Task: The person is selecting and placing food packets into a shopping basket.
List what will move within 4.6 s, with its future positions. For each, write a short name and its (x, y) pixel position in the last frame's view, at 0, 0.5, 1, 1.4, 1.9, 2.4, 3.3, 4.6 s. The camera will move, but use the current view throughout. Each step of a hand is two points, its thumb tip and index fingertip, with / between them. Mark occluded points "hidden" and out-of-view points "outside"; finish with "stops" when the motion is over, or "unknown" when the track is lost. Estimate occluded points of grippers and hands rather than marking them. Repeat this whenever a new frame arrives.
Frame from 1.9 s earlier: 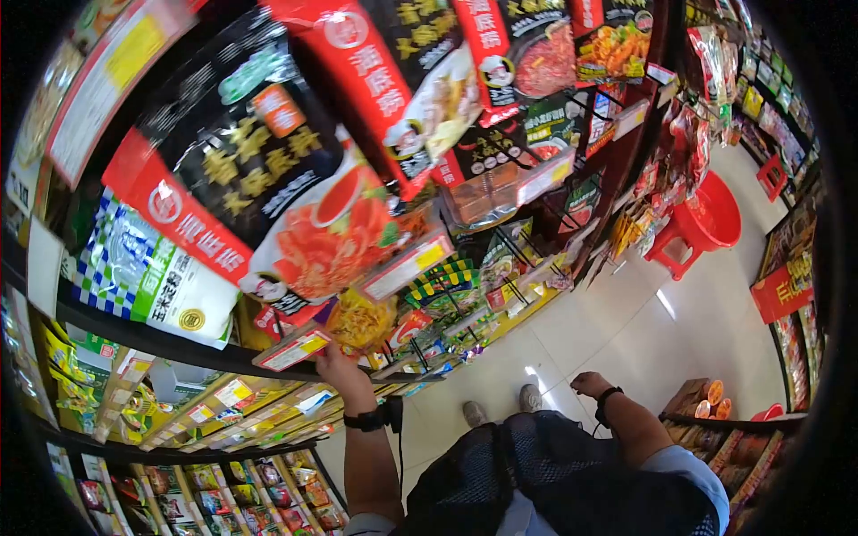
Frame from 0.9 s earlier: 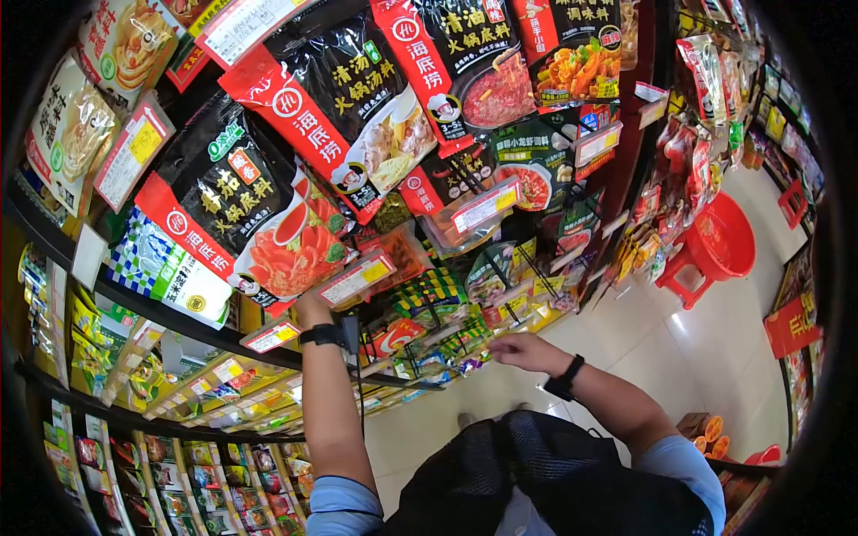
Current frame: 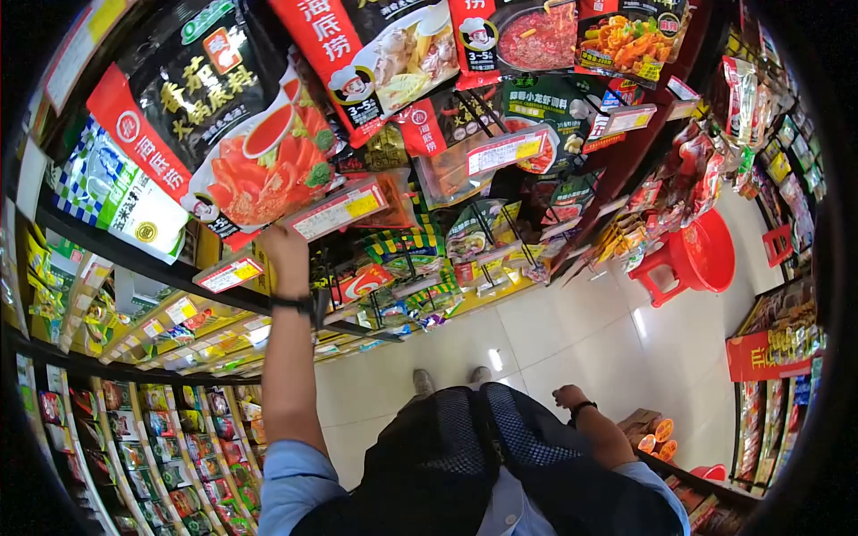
left hand: (285, 213)/(275, 204) (366, 424)/(362, 425) (382, 402)/(380, 402) (379, 388)/(376, 389) (368, 385)/(368, 386) (373, 376)/(372, 378) (344, 276)/(339, 268) (347, 279)/(342, 273)
right hand: (552, 387)/(555, 394) (530, 376)/(532, 373) (527, 372)/(532, 376) (525, 419)/(525, 416) (491, 401)/(496, 403) (480, 397)/(485, 398) (488, 410)/(493, 411) (500, 405)/(505, 406)

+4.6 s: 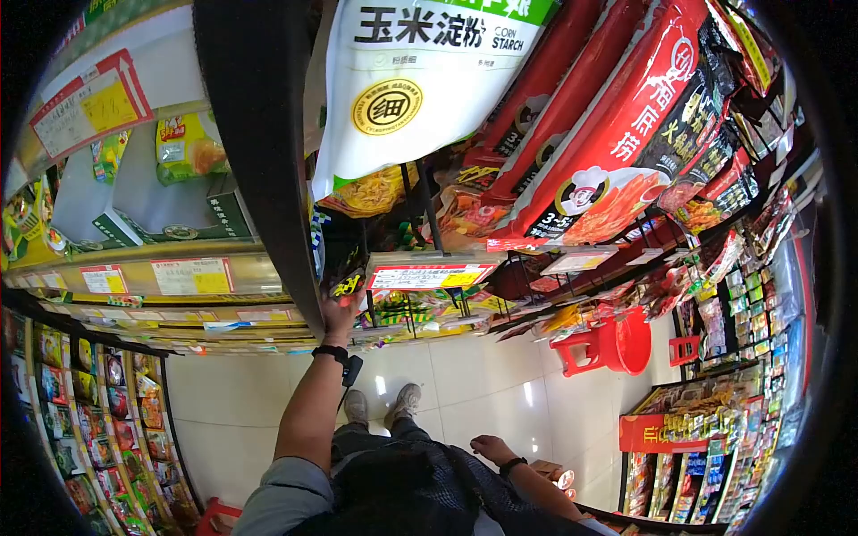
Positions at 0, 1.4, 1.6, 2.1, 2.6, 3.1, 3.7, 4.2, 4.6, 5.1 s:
red and black seasoning packet: (349, 284) (371, 280) (372, 288) (365, 285) (370, 294) (376, 306) (378, 351) (375, 349) (373, 348) (382, 359)
left hand: (354, 285)/(346, 275) (350, 274)/(341, 268) (345, 274)/(337, 273) (344, 272)/(337, 269) (346, 270)/(342, 263) (350, 300)/(344, 289) (350, 328)/(349, 325) (352, 332)/(348, 325) (360, 340)/(356, 330) (356, 338)/(342, 331)
right hand: (473, 440)/(473, 441) (468, 442)/(469, 441) (471, 443)/(472, 443) (466, 446)/(466, 446) (469, 446)/(469, 446) (469, 442)/(470, 444) (467, 437)/(467, 438) (456, 421)/(454, 415) (400, 312)/(400, 287) (406, 276)/(391, 276)

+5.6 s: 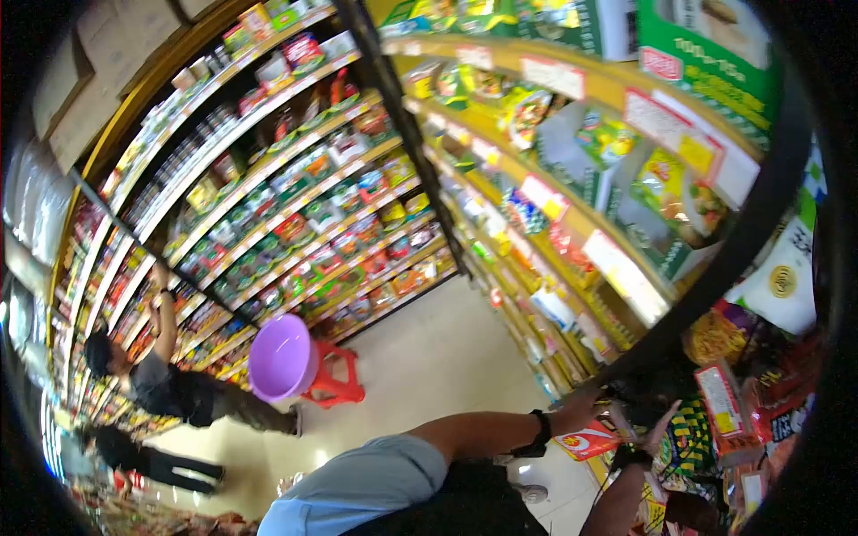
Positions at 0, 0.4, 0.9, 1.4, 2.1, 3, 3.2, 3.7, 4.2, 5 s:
red and black seasoning packet: (593, 434) (588, 439) (567, 450) (524, 456) (573, 519) outside outside hidden hidden hidden
left hand: (607, 404)/(607, 392) (611, 401)/(610, 381) (595, 414)/(597, 410) (567, 434)/(565, 430) outside unknown
right hand: (677, 403)/(657, 393) (636, 440)/(640, 426) (611, 447)/(628, 435) (580, 466)/(584, 460) outside unknown

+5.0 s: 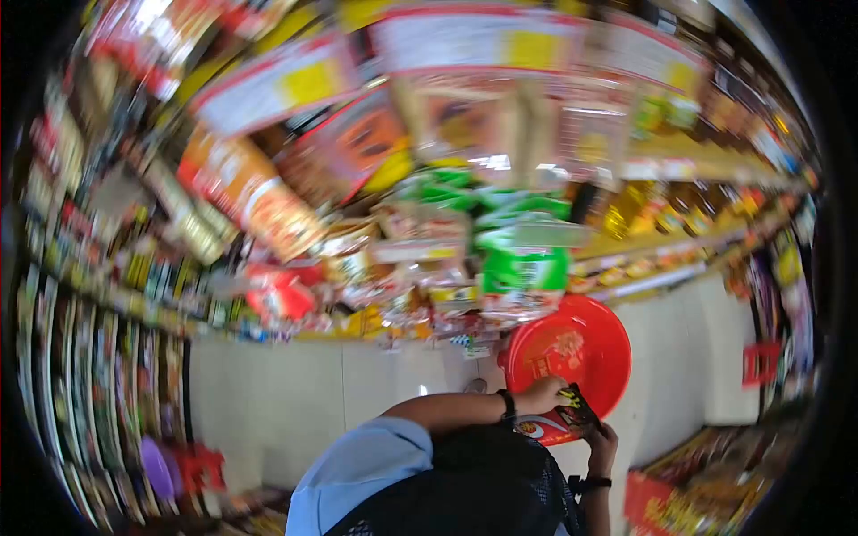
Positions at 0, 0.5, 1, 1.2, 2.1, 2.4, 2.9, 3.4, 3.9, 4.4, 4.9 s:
red and black seasoning packet: hidden hidden hidden hidden (562, 337) (562, 337) (562, 337) (562, 337) (562, 337) (562, 337) (596, 343)
red and black seasoning packet: (556, 419) (560, 403) (554, 404) (552, 406) (551, 380) (551, 380) (551, 380) (551, 380) (551, 380) (551, 380) (572, 378)
left hand: (566, 401)/(566, 392) (562, 387)/(558, 387) (567, 384)/(563, 381) (569, 378)/(565, 376) (458, 455)/(458, 454) (522, 423)/(514, 422) (476, 453)/(472, 454) (512, 423)/(507, 421) (533, 391)/(529, 396) (541, 342)/(539, 349) (570, 340)/(569, 342)
right hand: (592, 428)/(588, 421) (597, 394)/(594, 385) (601, 385)/(600, 380) (600, 381)/(599, 376) (599, 482)/(601, 486) (600, 429)/(600, 433) (603, 445)/(604, 452) (604, 431)/(604, 438) (600, 441)/(599, 445) (568, 487)/(565, 491) (582, 467)/(577, 471)

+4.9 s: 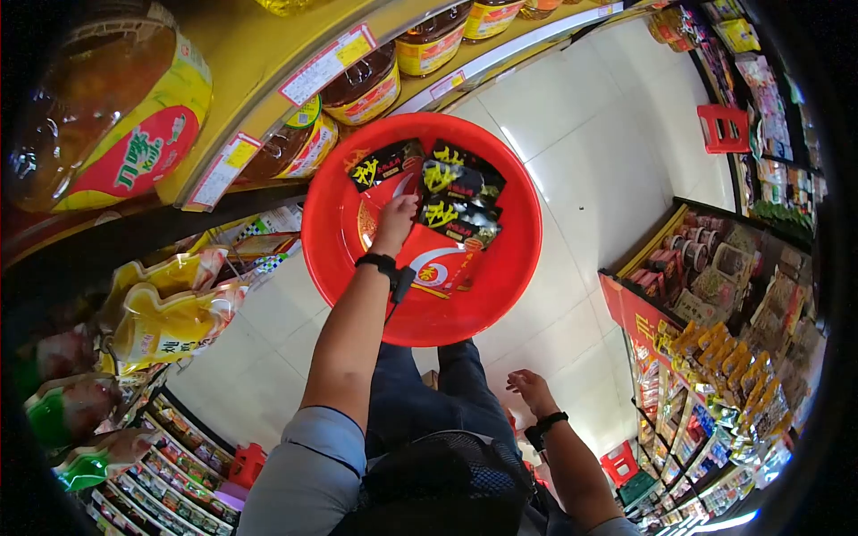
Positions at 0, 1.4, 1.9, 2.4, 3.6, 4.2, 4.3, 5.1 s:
red and black seasoning packet: (382, 185) (353, 286) (435, 363) (485, 353) (507, 356) (526, 339) (529, 338) (528, 349)
red and black seasoning packet: (466, 158) (466, 158) (466, 158) (466, 158) (383, 209) (438, 301) (462, 317) (488, 344)
left hand: (409, 197)/(413, 195) (328, 293)/(332, 277) (399, 355)/(409, 338) (386, 282)/(395, 280) (369, 230)/(373, 223) (405, 312)/(415, 296) (429, 325)/(441, 309) (476, 344)/(488, 336)
right hand: (512, 373)/(509, 374) (514, 355)/(516, 353) (469, 365)/(458, 339) (506, 357)/(501, 342) (520, 369)/(523, 351) (550, 341)/(542, 328) (554, 339)/(546, 326) (553, 354)/(538, 335)

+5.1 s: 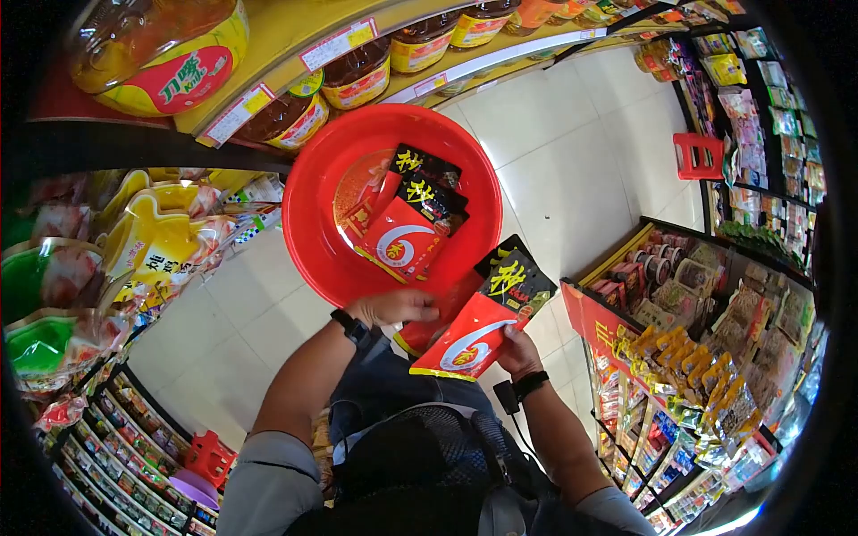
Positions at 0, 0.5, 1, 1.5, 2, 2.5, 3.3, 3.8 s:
red and black seasoning packet: (484, 319) (467, 345) (466, 335) (478, 304) (475, 327) (472, 311) (463, 332) (464, 325)
red and black seasoning packet: (446, 308) (419, 345) (419, 329) (432, 302) (426, 319) (426, 305) (422, 319) (418, 316)
red and black seasoning packet: (416, 170) (413, 171) (359, 183) (387, 232) (449, 283) (452, 267) (444, 279) (434, 273)
red and black seasoning packet: (410, 229) (410, 229) (410, 229) (410, 229) (410, 229) (410, 229) (422, 224) (354, 203)
left hand: (435, 305)/(446, 301) (381, 201)/(375, 203) (345, 201)/(348, 197) (351, 253)/(360, 240) (421, 319)/(435, 312) (416, 270)/(417, 268) (386, 215)/(381, 215) (321, 210)/(321, 212)
right hand: (508, 324)/(494, 308) (483, 351)/(478, 337) (486, 341)/(480, 326) (502, 311)/(489, 289) (495, 326)/(488, 308) (492, 322)/(485, 306) (482, 342)/(477, 325) (482, 335)/(477, 314)

